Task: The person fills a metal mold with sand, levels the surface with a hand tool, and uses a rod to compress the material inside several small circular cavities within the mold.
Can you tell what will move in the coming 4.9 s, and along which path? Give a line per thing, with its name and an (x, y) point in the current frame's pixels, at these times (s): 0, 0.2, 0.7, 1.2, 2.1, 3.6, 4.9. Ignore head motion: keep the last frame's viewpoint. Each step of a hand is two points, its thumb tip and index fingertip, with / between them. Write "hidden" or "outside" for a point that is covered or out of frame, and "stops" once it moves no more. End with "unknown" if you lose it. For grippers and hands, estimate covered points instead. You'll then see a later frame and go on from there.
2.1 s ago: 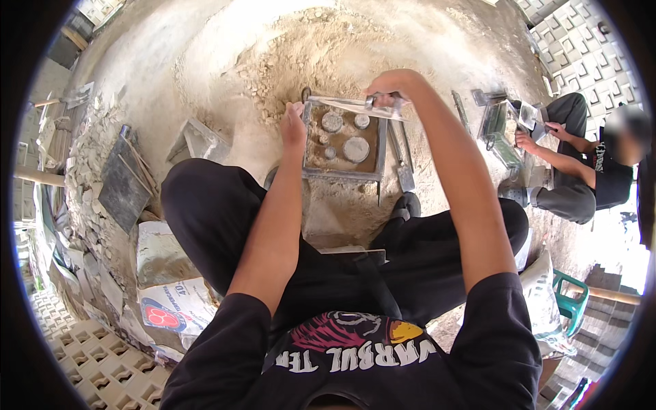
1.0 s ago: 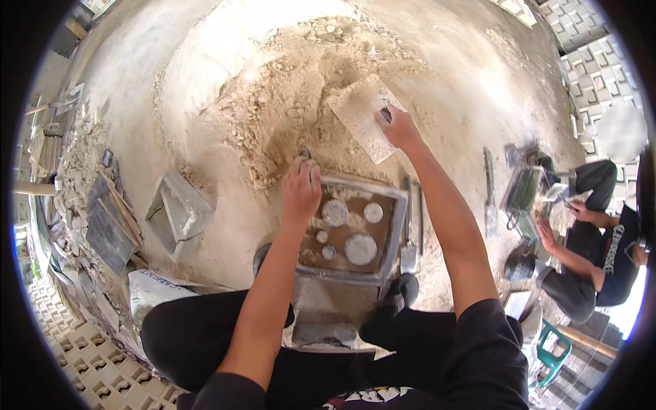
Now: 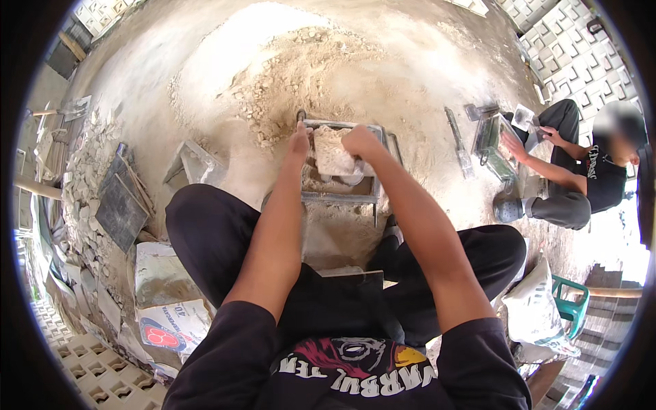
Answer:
flat rectangular metal trowel: (337, 151) (347, 153) (397, 145) (442, 163) (433, 164) (347, 92) (402, 169)
left hand: (299, 122)/(310, 128) (300, 123)/(316, 131) (334, 133)/(327, 135) (324, 140)/(319, 136) (370, 134)/(366, 138) (321, 127)/(317, 125) (368, 158)/(364, 148)
right hand: (348, 147)/(349, 154) (353, 145)/(357, 153) (394, 130)/(398, 136) (448, 146)/(450, 148) (441, 148)/(446, 150) (341, 88)/(351, 93) (393, 171)/(404, 163)

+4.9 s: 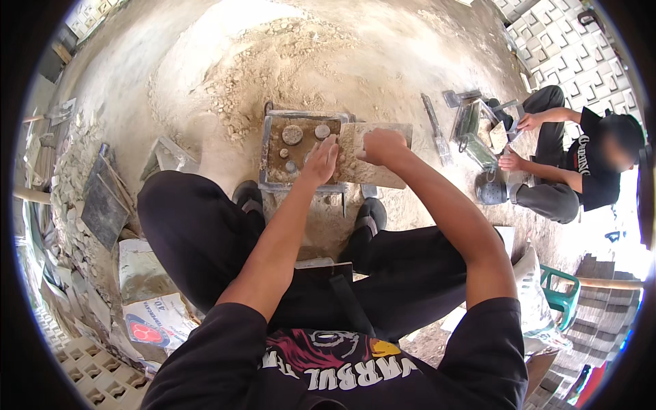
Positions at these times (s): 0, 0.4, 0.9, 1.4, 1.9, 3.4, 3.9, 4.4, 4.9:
flat rectangular metal trowel: (371, 157) (373, 144) (387, 133) (365, 103) (314, 87) (300, 139) (337, 122) (361, 126) (387, 134)
left hand: (336, 146)/(333, 136) (332, 154)/(330, 143) (319, 143)/(314, 122) (299, 105)/(290, 97) (298, 108)/(290, 96) (270, 164)/(268, 160) (290, 170)/(284, 169) (316, 180)/(307, 182) (332, 179)/(330, 176)
right hand: (361, 158)/(373, 150) (350, 147)/(357, 138) (386, 119)/(397, 117) (364, 95)/(375, 95) (307, 82)/(317, 83) (296, 152)/(303, 153) (339, 134)/(346, 139) (368, 127)/(367, 127) (393, 135)/(390, 136)

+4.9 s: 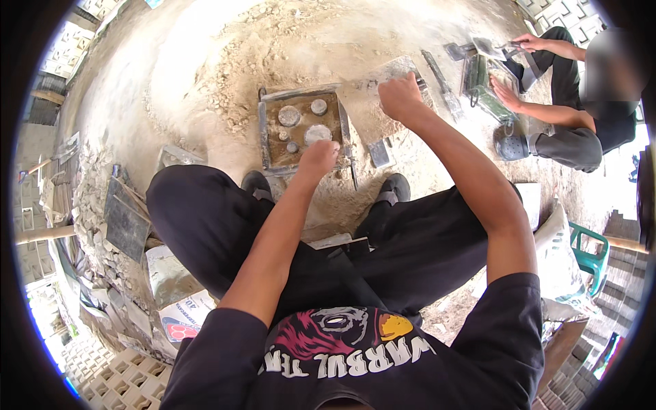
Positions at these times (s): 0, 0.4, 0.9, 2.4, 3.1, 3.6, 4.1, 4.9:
flat rectangular metal trowel: (384, 98) (386, 94) (369, 100) (343, 98) (322, 49) (296, 58) (330, 68) (337, 100)
left hand: (337, 154)/(335, 151) (328, 122)/(325, 118) (286, 156)/(278, 142) (275, 110)/(272, 109) (277, 91)/(272, 89) (277, 91)/(275, 91) (272, 91)/(278, 97) (277, 112)/(293, 123)
right hand: (390, 98)/(388, 100) (388, 100)/(387, 100) (373, 96)/(382, 88) (348, 93)/(361, 85) (324, 63)/(333, 56) (310, 58)/(321, 55) (336, 78)/(348, 75) (339, 110)/(352, 103)

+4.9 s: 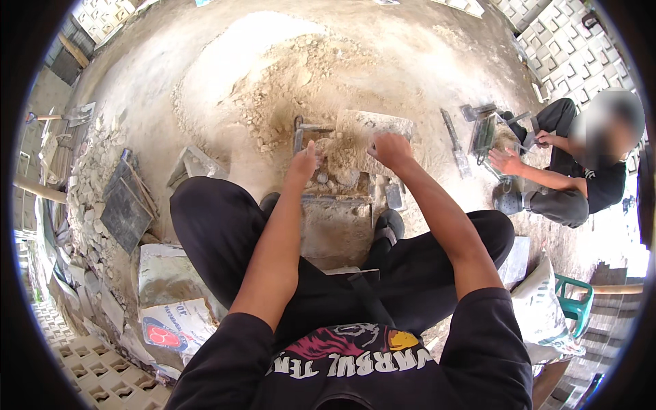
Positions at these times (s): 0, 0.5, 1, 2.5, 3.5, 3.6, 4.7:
flat rectangular metal trowel: (373, 141) (373, 132) (377, 108) (345, 105) stops
metal tamping rod with block head: (393, 188) (393, 188) (393, 188) (393, 188) (393, 188) (393, 188) (375, 158)
left hand: (311, 140)/(321, 154) (323, 147)/(315, 139) (345, 165)/(333, 143) (329, 178)/(327, 155) (316, 146)/(300, 128) (318, 143)/(302, 125) (362, 158)/(357, 156)
right hand: (368, 151)/(380, 147) (375, 143)/(385, 142) (379, 105)/(392, 109) (386, 157)/(395, 153) unknown

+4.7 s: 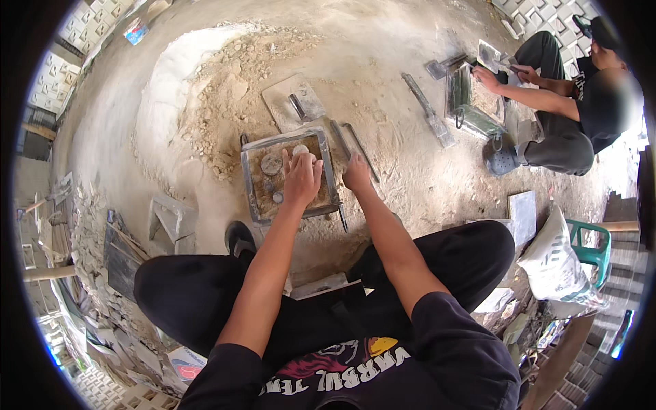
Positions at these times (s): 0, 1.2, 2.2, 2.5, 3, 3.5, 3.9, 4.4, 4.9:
metal tamping rod with block head: (343, 147) (313, 122) (311, 142) (297, 130) (289, 114) (294, 108) (300, 113) (293, 110) (293, 102)
left hand: (318, 161)/(313, 160) (288, 159)/(276, 147) (248, 184)/(259, 198) (246, 183)/(255, 198) (249, 187)/(257, 200) (249, 186)/(257, 199) (247, 186)/(256, 199) (257, 181)/(248, 180) (275, 154)/(262, 137)
right hand: (347, 166)/(354, 151) (308, 100)/(316, 125) (333, 130)/(334, 160) (320, 118)/(322, 145) (305, 94)/(309, 118) (309, 88)/(316, 114) (314, 90)/(317, 116) (318, 84)/(323, 116) (321, 77)/(325, 109)

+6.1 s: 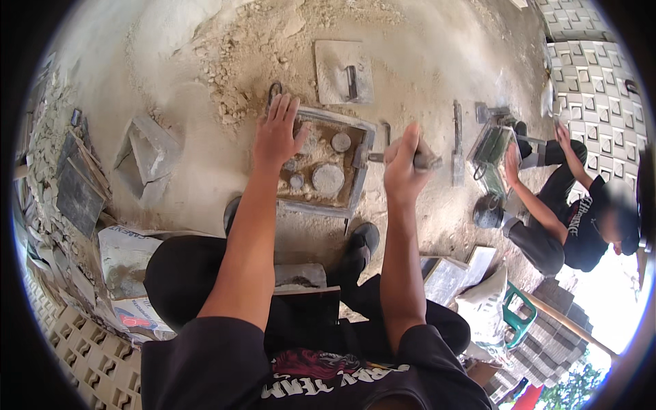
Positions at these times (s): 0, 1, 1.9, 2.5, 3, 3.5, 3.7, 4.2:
metal tamping rod with block head: (395, 159) (383, 224) (377, 228) (381, 219) (387, 186) (402, 143) (402, 136) (407, 140)
right hand: (424, 130)/(409, 164) (412, 211)/(389, 237) (410, 225)/(386, 248) (415, 218)/(392, 229) (424, 168)/(398, 194) (428, 112)/(409, 146) (422, 100)/(405, 134) (442, 109)/(422, 147)

